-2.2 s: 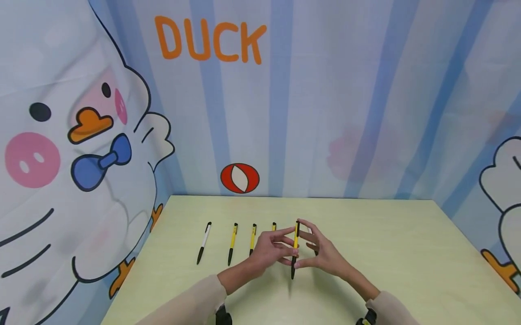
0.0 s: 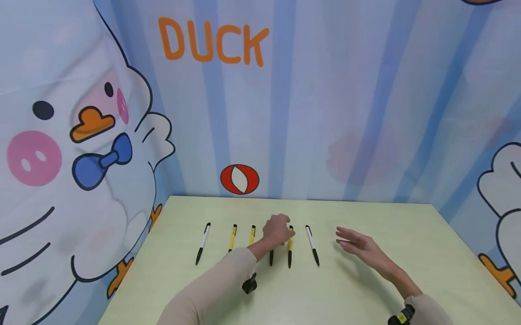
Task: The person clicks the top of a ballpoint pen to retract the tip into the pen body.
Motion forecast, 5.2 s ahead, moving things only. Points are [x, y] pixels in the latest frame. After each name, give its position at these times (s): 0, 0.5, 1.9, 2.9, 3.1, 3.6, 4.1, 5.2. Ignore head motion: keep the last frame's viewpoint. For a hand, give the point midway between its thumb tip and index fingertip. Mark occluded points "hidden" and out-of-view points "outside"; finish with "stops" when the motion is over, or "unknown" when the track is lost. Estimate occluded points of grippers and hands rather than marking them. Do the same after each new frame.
white ballpoint pen with black grip: [313, 245] [314, 247] [300, 245] [291, 253] [293, 254] [294, 252] [292, 251] [294, 248]
left hand: [291, 223] [308, 234] [299, 230] [289, 235] stops
right hand: [333, 230] [340, 229] [335, 233] [297, 233] [291, 236] [290, 236] [297, 233] [339, 234]

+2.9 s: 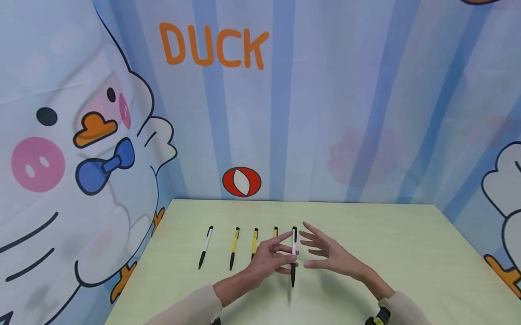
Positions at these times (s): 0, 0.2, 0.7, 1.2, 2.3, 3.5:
white ballpoint pen with black grip: [294, 255] [296, 256] [297, 255] [296, 254] [297, 250] [321, 250]
left hand: [292, 237] [294, 238] [294, 237] [293, 236] [295, 234] [318, 239]
right hand: [300, 235] [294, 238] [293, 238] [300, 235] [342, 236] [346, 241]

